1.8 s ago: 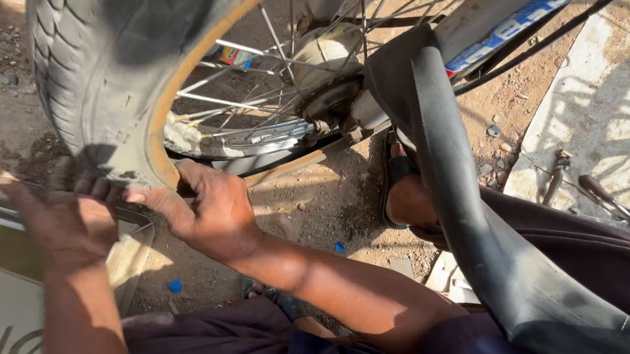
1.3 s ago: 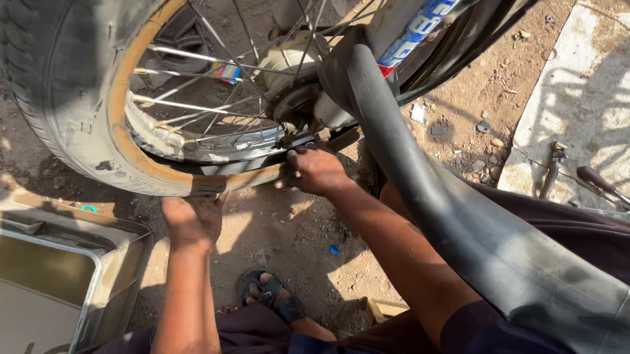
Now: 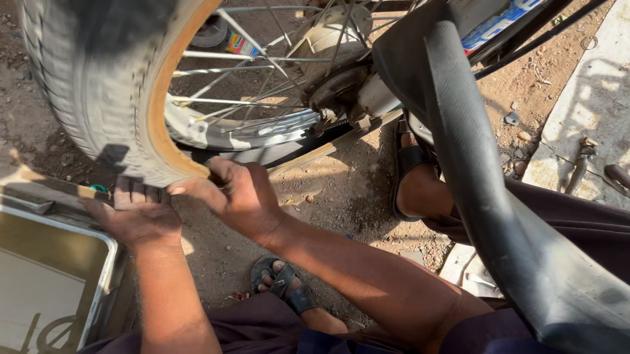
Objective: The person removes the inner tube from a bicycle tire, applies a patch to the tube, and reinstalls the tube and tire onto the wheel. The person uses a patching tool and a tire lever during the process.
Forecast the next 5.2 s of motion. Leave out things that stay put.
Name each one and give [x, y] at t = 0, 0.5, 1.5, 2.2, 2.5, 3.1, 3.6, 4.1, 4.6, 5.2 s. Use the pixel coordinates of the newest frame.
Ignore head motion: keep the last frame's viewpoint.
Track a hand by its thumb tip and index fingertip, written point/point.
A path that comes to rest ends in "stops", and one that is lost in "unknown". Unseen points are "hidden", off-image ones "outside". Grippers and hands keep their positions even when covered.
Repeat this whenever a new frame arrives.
black rubber inner tube: [477, 182] [477, 182] [477, 182] [477, 182] [477, 182] [477, 182] [477, 182] hidden hidden [47, 20]
spoked motorcycle wheel with dusty tire: [251, 69] [212, 63] [238, 64] [249, 59] [259, 47] [260, 5] stops
left hand: [86, 197]/[128, 164] [173, 165]/[197, 149] [194, 162]/[209, 155] [139, 159]/[161, 134] [140, 165]/[157, 143] outside/[121, 277] outside unknown
right hand: [192, 192]/[215, 189] [278, 168]/[275, 153] [314, 156]/[311, 151] [317, 150]/[320, 141] [191, 199]/[199, 170] unknown

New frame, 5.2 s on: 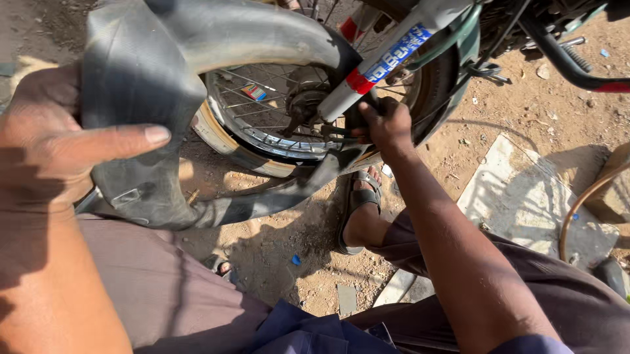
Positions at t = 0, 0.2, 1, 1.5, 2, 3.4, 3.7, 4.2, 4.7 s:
black rubber inner tube: [187, 59] [187, 67] [273, 77] [285, 74] [285, 79] [304, 97] [294, 105] [292, 108] [258, 94]
spoked motorcycle wheel with dusty tire: [305, 88] [305, 88] [305, 88] [305, 88] [279, 90] [292, 93] [275, 98] [269, 93] [249, 86]
left hand: [146, 137]/[151, 95] [115, 87]/[102, 48] [193, 103]/[132, 70] [209, 115]/[153, 93] [253, 193]/[242, 188] [247, 168]/[249, 162] [258, 159]/[256, 150] [239, 176]/[245, 163] [250, 161]/[254, 145]
right hand: [362, 107]/[365, 109] [417, 86]/[427, 94] [305, 169]/[310, 157] [273, 168]/[283, 151] [294, 161]/[303, 152] [290, 163]/[295, 161] [293, 174]/[296, 165] [286, 186]/[288, 169] [268, 181]/[275, 176]

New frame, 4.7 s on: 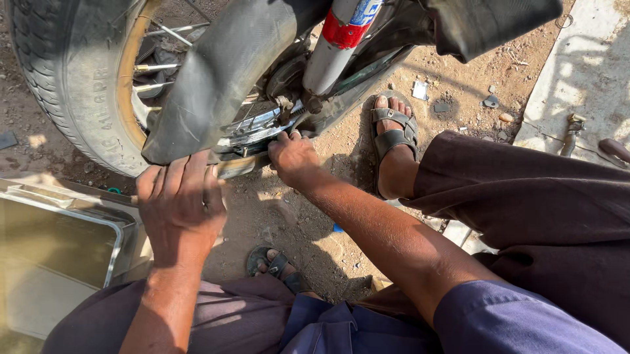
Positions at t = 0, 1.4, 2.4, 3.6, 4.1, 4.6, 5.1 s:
black rubber inner tube: [231, 59] [277, 66] [207, 94] stops
spoked motorcycle wheel with dusty tire: [202, 64] [209, 65] [204, 75] [215, 51] [202, 48] [211, 18] [206, 20]
left hand: [219, 174]/[217, 153] [181, 152]/[71, 147] [139, 135]/outside [139, 101]/[5, 93] [136, 110]/outside [133, 111]/[82, 119] [135, 120]/[96, 128]
right hand: [272, 161]/[279, 153] [279, 142]/[284, 129] unknown

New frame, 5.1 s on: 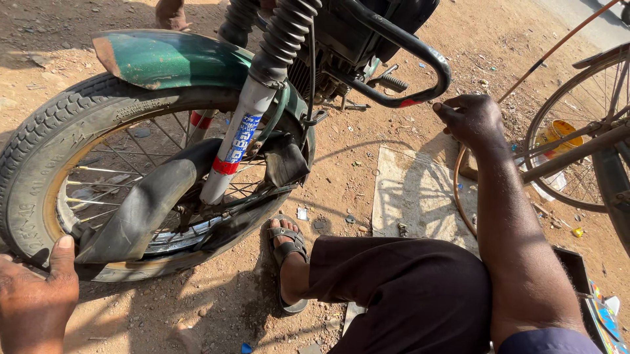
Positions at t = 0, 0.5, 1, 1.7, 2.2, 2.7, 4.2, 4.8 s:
black rubber inner tube: [162, 187] [162, 187] [162, 187] [162, 187] [152, 172] [190, 148] [184, 162] [186, 155]
spoked motorcycle wheel with dusty tire: [148, 182] [153, 179] [137, 175] [179, 168] [180, 181] [169, 171] [163, 187] [166, 185]
left hand: [65, 259]/[19, 272] [69, 260]/[24, 269] [71, 271]/[28, 274] [139, 248]/[126, 263] [121, 282]/[145, 254] [162, 268]/[161, 259] [196, 258]/[192, 262] [198, 255]/[195, 259]
right hand: [435, 107]/[445, 108] [434, 112]/[442, 113] [493, 75]/[561, 43] [185, 284]/[185, 263] [211, 258]/[213, 251] [221, 261]/[219, 248] [222, 263]/[218, 248] [222, 263]/[219, 253]

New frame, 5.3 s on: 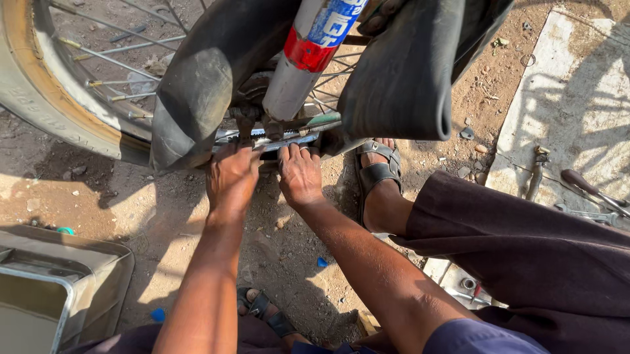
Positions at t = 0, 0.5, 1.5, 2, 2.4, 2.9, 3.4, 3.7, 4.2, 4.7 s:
black rubber inner tube: [212, 64] [217, 76] [226, 84] [218, 83] [224, 87] [224, 88] [229, 91] [234, 84] [214, 83] [217, 82]
spoked motorcycle wheel with dusty tire: [207, 59] [220, 61] [239, 63] [244, 55] [241, 56] [241, 60] [243, 69] [240, 66] [228, 62] [222, 54]
left hand: [259, 152]/[248, 158] [233, 153]/[216, 174] [246, 162]/[229, 165] [244, 164]/[226, 159] [249, 160]/[239, 159] [250, 166]/[234, 169] [250, 165]/[239, 163] [248, 166]/[235, 165] [231, 163]/[246, 166] [221, 147]/[244, 151]
right hand: [286, 173]/[285, 156] [284, 182]/[284, 171] [256, 157]/[271, 159] [268, 195]/[263, 169] [261, 200]/[259, 160] [253, 199]/[255, 157] [255, 189]/[258, 163] [273, 181]/[277, 175] [263, 186]/[266, 170] [264, 199]/[264, 174]

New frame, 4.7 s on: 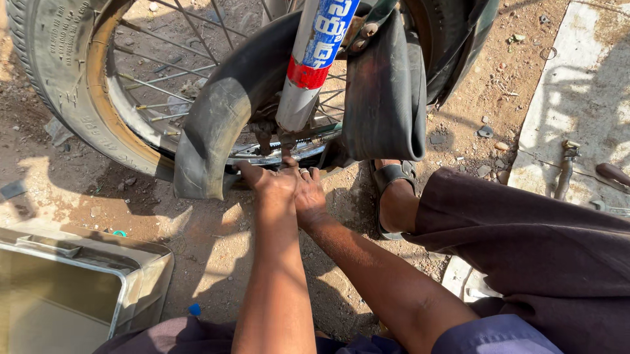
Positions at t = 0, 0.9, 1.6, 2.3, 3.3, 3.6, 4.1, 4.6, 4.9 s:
black rubber inner tube: [231, 88] [237, 94] [245, 91] [242, 94] [241, 78] [196, 16] [212, 38] outside outside
spoked motorcycle wheel with dusty tire: [241, 64] [251, 77] [261, 72] [249, 85] [273, 61] [258, 57] [244, 44] [210, 34] outside
left hand: [243, 150]/[265, 154] [231, 144]/[251, 148] [232, 152]/[253, 147] [224, 147]/[245, 148] [193, 140]/[201, 142] [164, 47]/[216, 72] [100, 128]/[115, 125] outside [196, 175]/[178, 164]
right hand: [283, 198]/[283, 174] [281, 184]/[279, 164] [270, 176]/[267, 161] [259, 187]/[255, 171] [255, 193]/[253, 174] [272, 193]/[280, 180] [370, 76]/[374, 72] [286, 118]/[294, 135] [279, 132]/[296, 146]

